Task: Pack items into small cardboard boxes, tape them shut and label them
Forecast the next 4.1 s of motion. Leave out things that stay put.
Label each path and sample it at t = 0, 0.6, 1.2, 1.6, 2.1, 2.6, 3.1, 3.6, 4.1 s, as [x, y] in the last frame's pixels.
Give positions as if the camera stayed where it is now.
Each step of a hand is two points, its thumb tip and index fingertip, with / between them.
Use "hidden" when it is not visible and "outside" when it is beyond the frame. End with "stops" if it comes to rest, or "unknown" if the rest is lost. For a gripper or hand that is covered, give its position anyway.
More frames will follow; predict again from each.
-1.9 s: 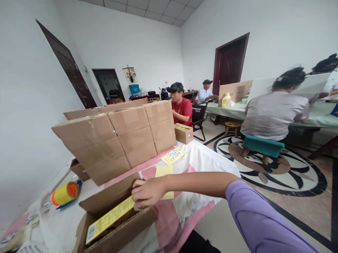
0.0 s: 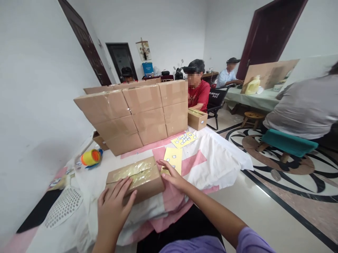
orange and blue tape dispenser with yellow roll: [91, 158] [91, 158] [91, 154] [94, 155] [105, 157] [178, 193] [178, 181] [196, 179] [199, 180]
left hand: [133, 190]/[132, 179] [140, 185]/[135, 175] [95, 150]/[82, 153] unknown
right hand: [161, 175]/[158, 160] [174, 157]/[173, 152] [166, 168]/[164, 162] [166, 168]/[164, 163] [142, 193]/[133, 179] [187, 159]/[188, 175] [205, 173]/[196, 180] [204, 169]/[188, 167] [204, 168]/[191, 170]

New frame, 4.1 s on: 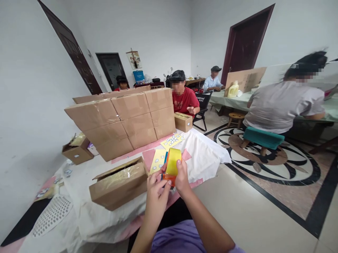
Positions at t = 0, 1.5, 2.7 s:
orange and blue tape dispenser with yellow roll: [172, 167] [191, 173] [177, 149]
strip of clear tape: hidden [137, 203] [120, 181]
left hand: [168, 180]/[172, 183] [130, 208]/[131, 208] [104, 197]/[104, 202]
right hand: [177, 158]/[169, 162] [198, 156]/[197, 169] [130, 165]/[132, 168]

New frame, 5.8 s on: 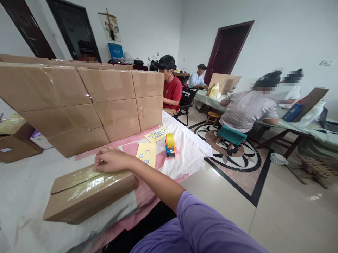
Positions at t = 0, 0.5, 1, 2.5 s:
strip of clear tape: [84, 184] [85, 185] [84, 182] [89, 178]
right hand: [92, 173]/[98, 169] [93, 173]/[98, 169] [92, 173]/[99, 168] [101, 161]/[107, 157]

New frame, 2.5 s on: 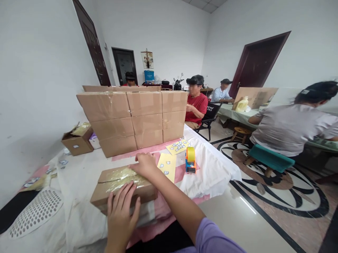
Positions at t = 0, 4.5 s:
small cardboard box: [124, 188] [192, 125]
left hand: [137, 197]/[136, 186] [145, 186]/[143, 179]
right hand: [131, 164]/[136, 162] [191, 139]/[202, 133]

